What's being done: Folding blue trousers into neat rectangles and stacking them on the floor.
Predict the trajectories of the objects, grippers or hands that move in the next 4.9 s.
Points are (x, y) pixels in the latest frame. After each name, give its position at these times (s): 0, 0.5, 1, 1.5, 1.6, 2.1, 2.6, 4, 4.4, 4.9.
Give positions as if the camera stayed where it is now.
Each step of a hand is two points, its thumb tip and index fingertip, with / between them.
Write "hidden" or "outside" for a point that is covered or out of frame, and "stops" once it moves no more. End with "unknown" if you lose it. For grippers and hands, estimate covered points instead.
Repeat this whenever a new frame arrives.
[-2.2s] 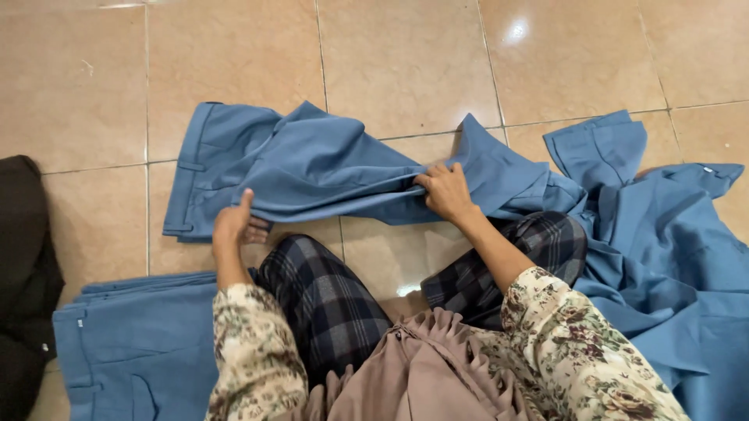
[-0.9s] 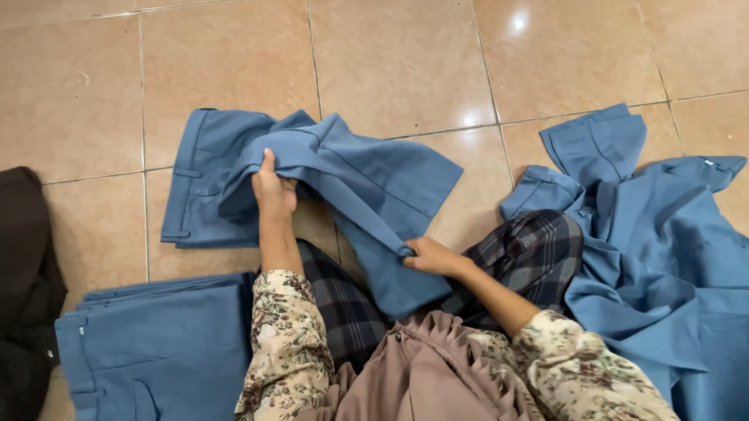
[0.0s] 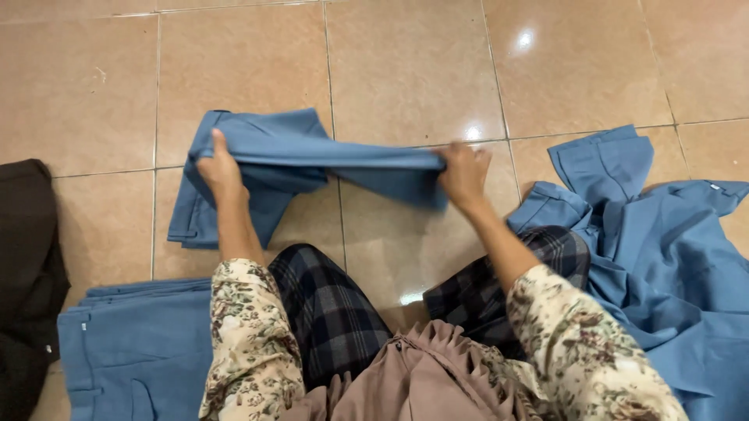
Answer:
blue trousers: (287, 161) (323, 169) (330, 166) (332, 165) (333, 165) (326, 173) (320, 182) (296, 184) (295, 183) (350, 189)
left hand: (219, 122)/(220, 144) (292, 219)/(289, 230) (327, 214)/(327, 208) (322, 202)/(323, 198) (321, 212)/(321, 208) (324, 222)/(325, 225) (362, 209)/(362, 198) (374, 215)/(359, 195) (337, 220)/(317, 205) (435, 214)/(420, 198)
right hand: (452, 170)/(434, 153) (481, 200)/(465, 195) (467, 184)/(478, 173) (475, 174)/(487, 175) (480, 176)/(488, 176) (469, 193)/(481, 187) (434, 187)/(432, 161) (423, 188)/(424, 172) (435, 196)/(455, 186) (544, 150)/(569, 124)

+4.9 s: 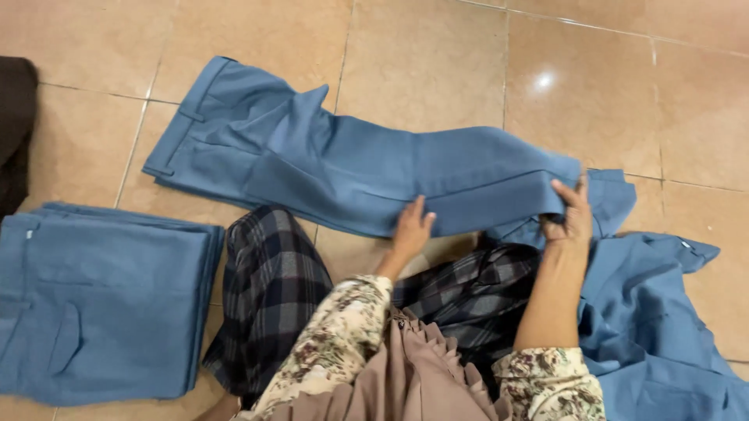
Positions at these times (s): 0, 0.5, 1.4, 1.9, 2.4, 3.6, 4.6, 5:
blue trousers: (357, 170) (369, 172) (340, 163) (340, 160) (343, 162) (428, 173) (393, 169) (400, 177)
left hand: (433, 215)/(422, 196) (484, 216)/(481, 220) (365, 202)/(351, 195) (389, 201)/(385, 178) (415, 202)/(418, 177) (456, 223)/(444, 200) (325, 182)/(323, 179) (326, 212)/(318, 187)
right hand: (554, 179)/(583, 161) (529, 173)/(577, 136) (433, 208)/(434, 195) (432, 195)/(444, 178) (425, 197)/(428, 176) (558, 170)/(565, 152) (433, 206)/(439, 189) (448, 209)/(452, 188)

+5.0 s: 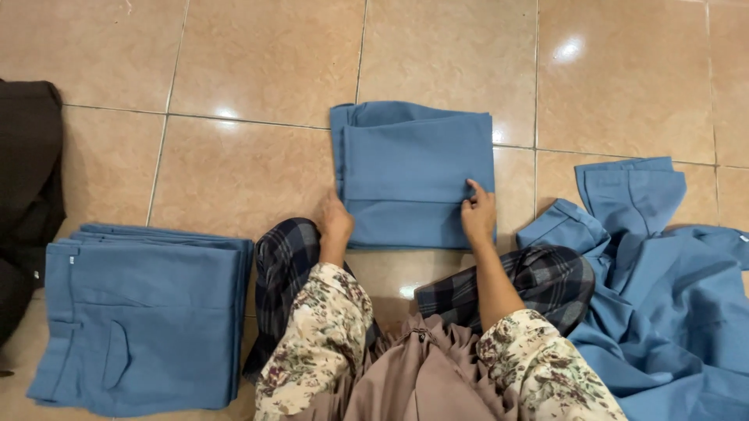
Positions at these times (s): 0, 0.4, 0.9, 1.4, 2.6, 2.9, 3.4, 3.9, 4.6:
blue trousers: (414, 175) (419, 176) (420, 175) (416, 177) (422, 182) (416, 188) (399, 188) (403, 185) (410, 182)
left hand: (343, 216)/(332, 192) (411, 202)/(411, 180) (390, 193)/(380, 173) (389, 194)/(378, 172) (366, 204)/(350, 201) (381, 200)/(368, 209) (433, 179)/(408, 144) (349, 202)/(324, 192) (367, 183)/(354, 177)
right hand: (466, 204)/(469, 182) (428, 193)/(425, 174) (449, 181)/(464, 163) (457, 136)/(471, 117) (422, 261)/(441, 212) (450, 255)/(445, 207) (454, 235)/(452, 226) (465, 225)/(470, 218) (448, 241)/(462, 234)

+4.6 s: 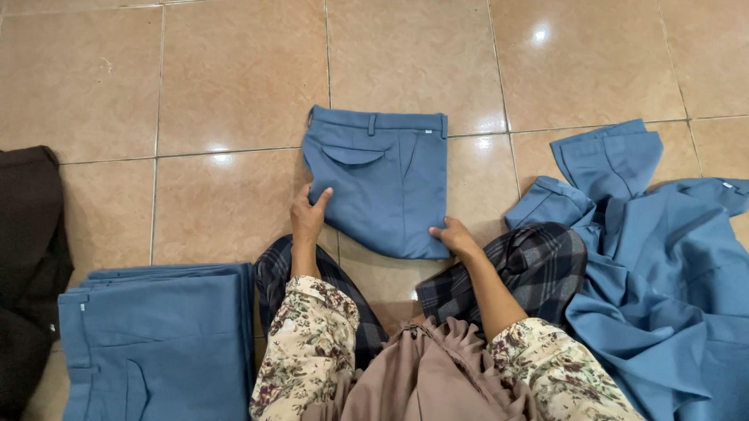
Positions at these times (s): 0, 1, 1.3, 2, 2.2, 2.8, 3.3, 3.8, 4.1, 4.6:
blue trousers: (379, 179) (370, 184) (372, 186) (381, 185) (379, 185) (337, 177) (124, 297) (156, 392) (158, 394) (152, 386)
left hand: (331, 188)/(320, 184) (385, 217)/(380, 194) (347, 202)/(332, 181) (336, 200)/(308, 196) (334, 198)/(320, 202) (275, 187)/(269, 193) (64, 377)/(77, 392) outside outside (117, 393)/(83, 416)
right hand: (431, 230)/(444, 220) (399, 202)/(403, 179) (415, 194)/(427, 172) (429, 195)/(442, 189) (428, 193)/(441, 190) (378, 156)/(389, 147) (146, 237)/(148, 223) (147, 334)/(146, 321) (153, 337)/(151, 320) (155, 320)/(131, 298)

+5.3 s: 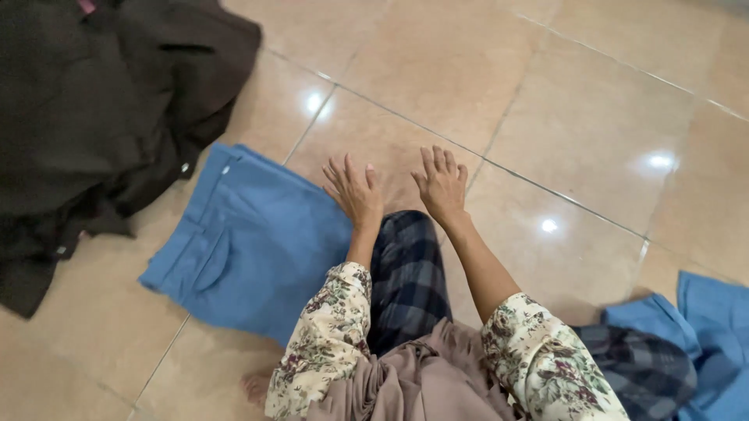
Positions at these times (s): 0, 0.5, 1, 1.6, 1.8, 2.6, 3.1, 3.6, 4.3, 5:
left hand: (370, 168)/(347, 155) (484, 181)/(469, 159) (533, 206)/(523, 183) (708, 345)/(726, 320) outside outside outside outside (712, 383)/(723, 363) (675, 405)/(649, 388)
right hand: (412, 173)/(423, 147) (520, 203)/(541, 184) (566, 223)/(589, 210) (732, 358)/outside outside outside outside outside outside outside

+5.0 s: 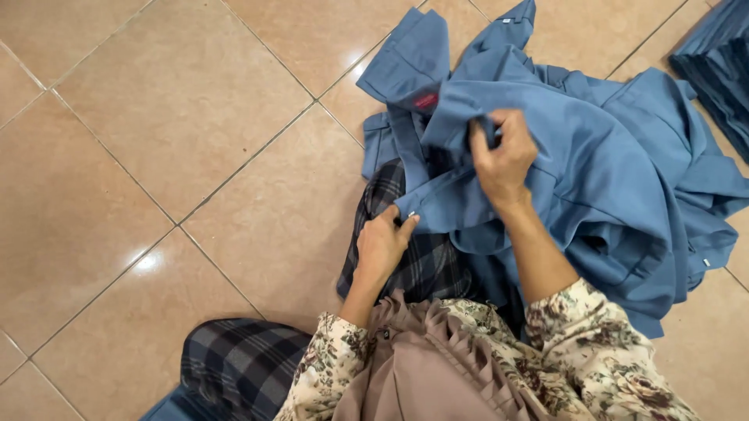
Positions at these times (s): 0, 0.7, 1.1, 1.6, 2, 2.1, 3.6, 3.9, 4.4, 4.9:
blue trousers: (568, 181) (551, 188) (531, 190) (530, 189) (530, 191) (532, 192) (539, 185) (520, 166) (414, 151) (312, 184)
left hand: (414, 220)/(401, 225) (371, 182)/(360, 182) (330, 165)/(322, 161) (344, 141)/(308, 130) (351, 130)/(325, 140) (355, 129)/(326, 140) (358, 151)/(352, 157) (325, 172)/(317, 174) (231, 227)/(232, 230) (145, 318)/(148, 324)
right hand: (473, 118)/(486, 123) (427, 187)/(407, 193) (382, 186)/(380, 168) (409, 177)/(396, 157) (429, 189)/(408, 183) (427, 192)/(411, 191) (452, 184)/(446, 172) (414, 148)/(406, 142) (308, 180)/(294, 171) (248, 271)/(239, 266)

